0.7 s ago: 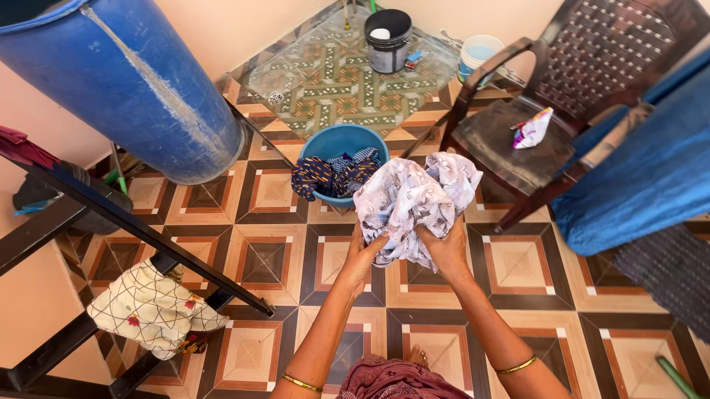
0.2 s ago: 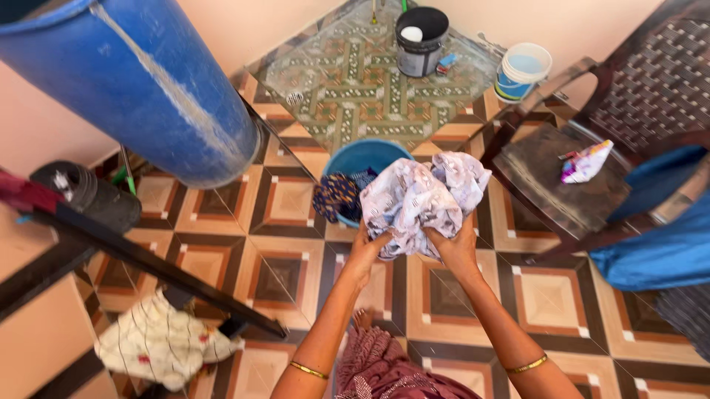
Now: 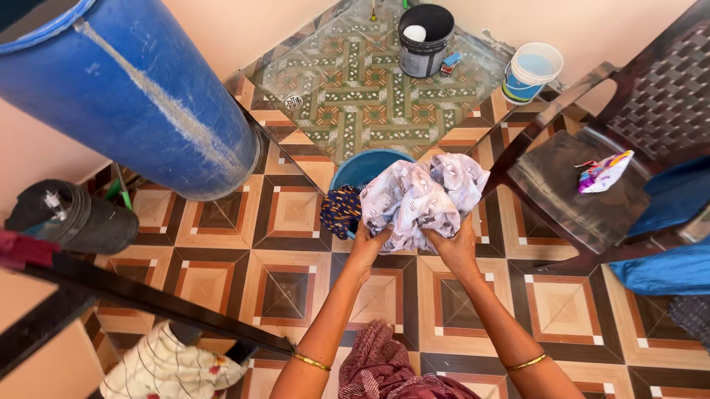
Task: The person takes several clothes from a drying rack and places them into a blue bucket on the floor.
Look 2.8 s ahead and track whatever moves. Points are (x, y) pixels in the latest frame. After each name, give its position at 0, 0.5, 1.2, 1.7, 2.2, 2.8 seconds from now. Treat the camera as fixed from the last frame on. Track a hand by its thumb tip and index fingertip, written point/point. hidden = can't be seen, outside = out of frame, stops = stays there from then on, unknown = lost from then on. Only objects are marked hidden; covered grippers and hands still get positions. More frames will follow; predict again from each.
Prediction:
pale pink patterned garment: (420, 199) (383, 192) (387, 179) (387, 179) (387, 179) hidden
left hand: (392, 227)/(380, 206) (394, 220)/(383, 200) (450, 213)/(442, 186) (537, 287)/(542, 251) outside outside
right hand: (424, 229)/(451, 200) (417, 214)/(422, 190) (470, 215)/(481, 193) (560, 296)/(594, 277) outside outside

